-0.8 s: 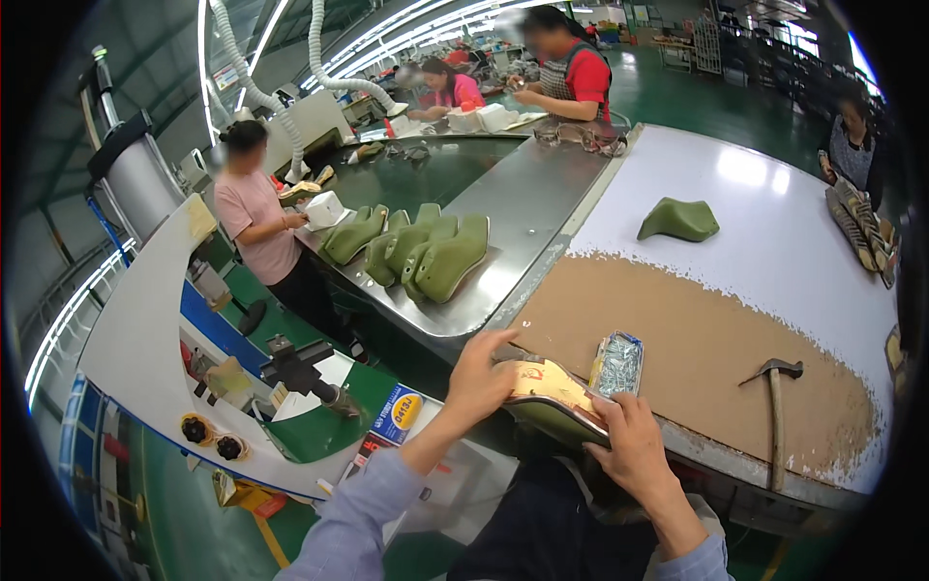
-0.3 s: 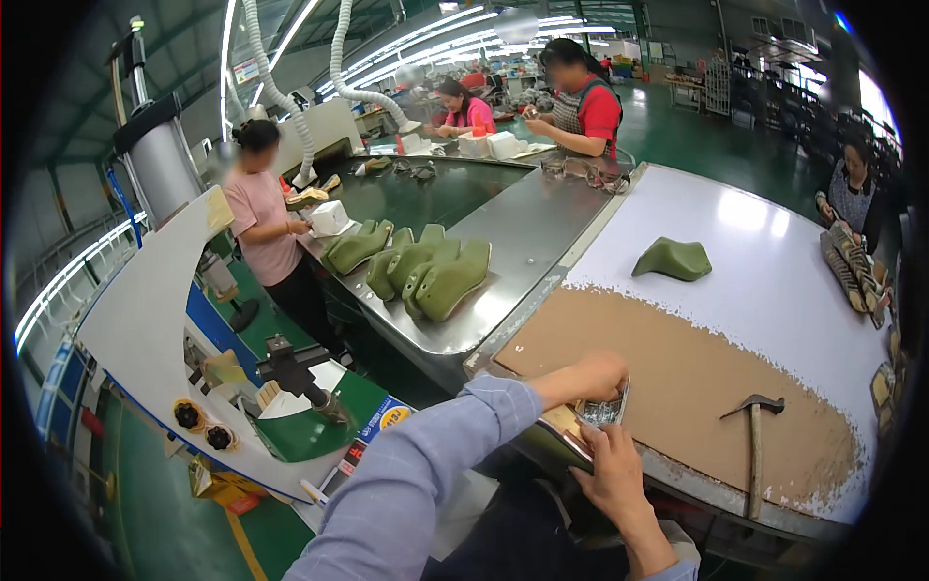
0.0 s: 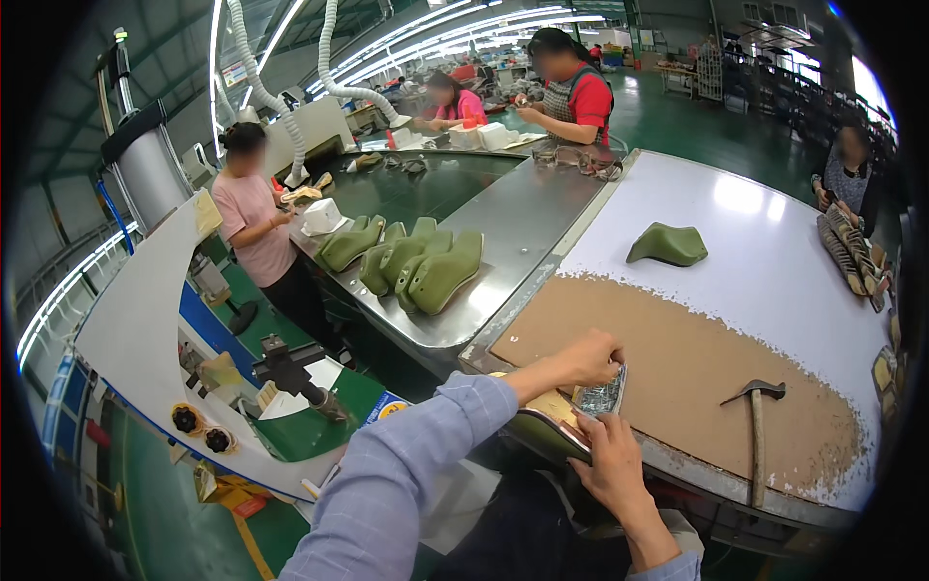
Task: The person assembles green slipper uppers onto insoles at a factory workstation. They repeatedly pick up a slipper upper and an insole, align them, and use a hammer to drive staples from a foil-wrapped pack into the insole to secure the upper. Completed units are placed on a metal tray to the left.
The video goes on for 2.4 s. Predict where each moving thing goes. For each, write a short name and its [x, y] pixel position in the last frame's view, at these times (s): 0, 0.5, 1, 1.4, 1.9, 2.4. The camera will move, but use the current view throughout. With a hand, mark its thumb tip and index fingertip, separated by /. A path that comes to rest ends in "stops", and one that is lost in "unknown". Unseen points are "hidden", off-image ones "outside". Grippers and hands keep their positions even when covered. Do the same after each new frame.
wooden-handled hammer: [758, 426] [758, 426] [772, 423] [787, 432] [649, 452] [726, 467]
left hand: [617, 363]/[618, 359] [592, 410]/[592, 401] [594, 422]/[593, 419] [597, 435]/[596, 430] [598, 439]/[597, 425] [577, 455]/[581, 413]
right hand: [575, 461]/[583, 421] [616, 462]/[640, 419] [773, 466]/[786, 439] [744, 501]/[776, 465] [649, 522]/[664, 479] [690, 535]/[719, 500]

